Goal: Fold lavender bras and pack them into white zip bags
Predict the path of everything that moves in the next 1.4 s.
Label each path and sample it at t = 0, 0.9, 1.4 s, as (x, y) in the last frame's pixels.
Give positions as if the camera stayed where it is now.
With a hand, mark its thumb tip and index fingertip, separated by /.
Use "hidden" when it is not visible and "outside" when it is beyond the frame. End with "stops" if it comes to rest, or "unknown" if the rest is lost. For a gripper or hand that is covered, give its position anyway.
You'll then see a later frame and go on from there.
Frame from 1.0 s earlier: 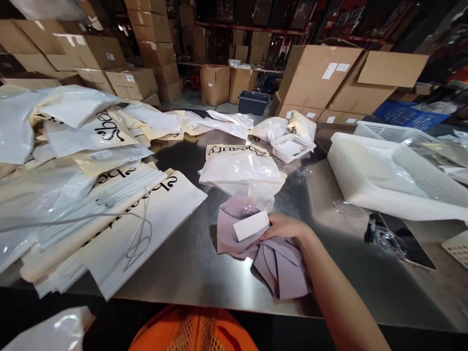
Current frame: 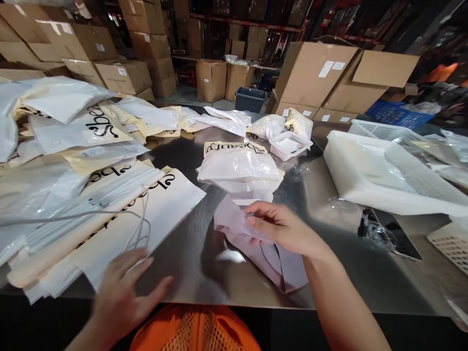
left hand: (167, 269)/(150, 247) (196, 216)/(199, 205) (185, 213)/(190, 212)
right hand: (249, 220)/(241, 218) (280, 268)/(275, 258) (279, 266)/(273, 254)

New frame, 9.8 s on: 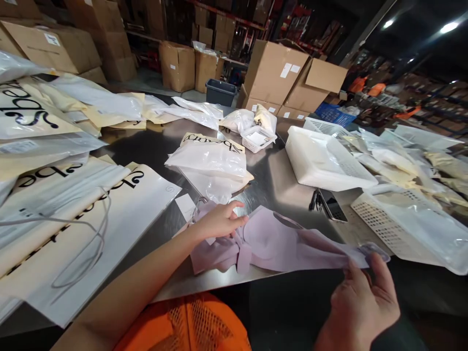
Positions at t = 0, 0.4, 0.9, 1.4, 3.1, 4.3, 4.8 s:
lavender bra with tags: (267, 241) (250, 235) (265, 239) (268, 238) (269, 221) hidden hidden
white and cream Sbeauty zip bag: (99, 239) (99, 239) (99, 239) (99, 239) (141, 209) (221, 212) (230, 209)
left hand: (249, 218)/(245, 209) (240, 254)/(245, 256) (235, 248)/(236, 251) (242, 251)/(237, 256) (173, 216)/(174, 220) (204, 248)/(215, 243) (194, 251)/(210, 250)
right hand: (344, 258)/(374, 255) (284, 236)/(301, 222) (337, 269)/(351, 259) unknown

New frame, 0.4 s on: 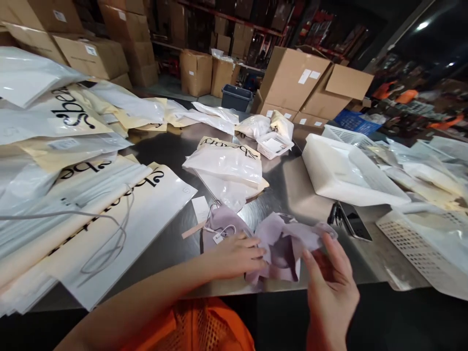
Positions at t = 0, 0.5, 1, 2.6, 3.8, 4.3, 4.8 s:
lavender bra with tags: (269, 246) (283, 250) (286, 250) (288, 232) hidden hidden (304, 288)
white and cream Sbeauty zip bag: (121, 234) (121, 234) (121, 234) (161, 208) (236, 218) (245, 215) (251, 215)
left hand: (254, 264)/(259, 266) (248, 256)/(249, 259) (256, 261)/(250, 265) (189, 217)/(189, 222) (217, 252)/(228, 249) (207, 254)/(222, 255) (225, 251)/(248, 230)
right hand: (304, 250)/(323, 237) (364, 293)/(380, 284) unknown

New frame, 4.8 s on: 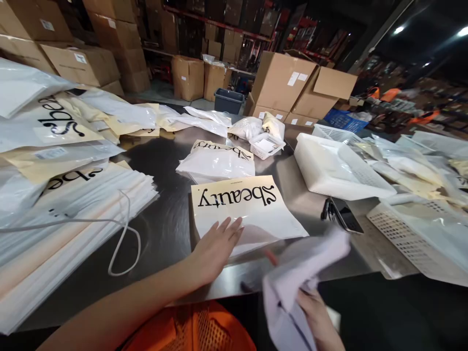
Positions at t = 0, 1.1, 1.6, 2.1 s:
lavender bra with tags: (296, 283) hidden (247, 252) hidden
white and cream Sbeauty zip bag: (245, 214) (253, 229) (247, 227) (251, 235)
left hand: (221, 252)/(243, 230) (228, 281)/(250, 270) (209, 255)/(241, 217) (202, 264)/(235, 250)

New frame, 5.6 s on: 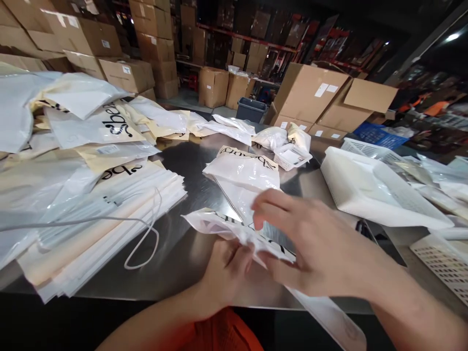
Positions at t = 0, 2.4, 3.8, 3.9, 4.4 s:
white and cream Sbeauty zip bag: (256, 246) (394, 185) stops
filled white and cream Sbeauty zip bag: (244, 171) (244, 171) (234, 223) (232, 217) (232, 222)
left hand: (252, 241)/(243, 272) (226, 271)/(233, 247) (238, 193)/(242, 173) (252, 206)/(252, 191) (258, 276)/(248, 305)
right hand: (251, 253)/(252, 238) (310, 190)/(306, 195) unknown

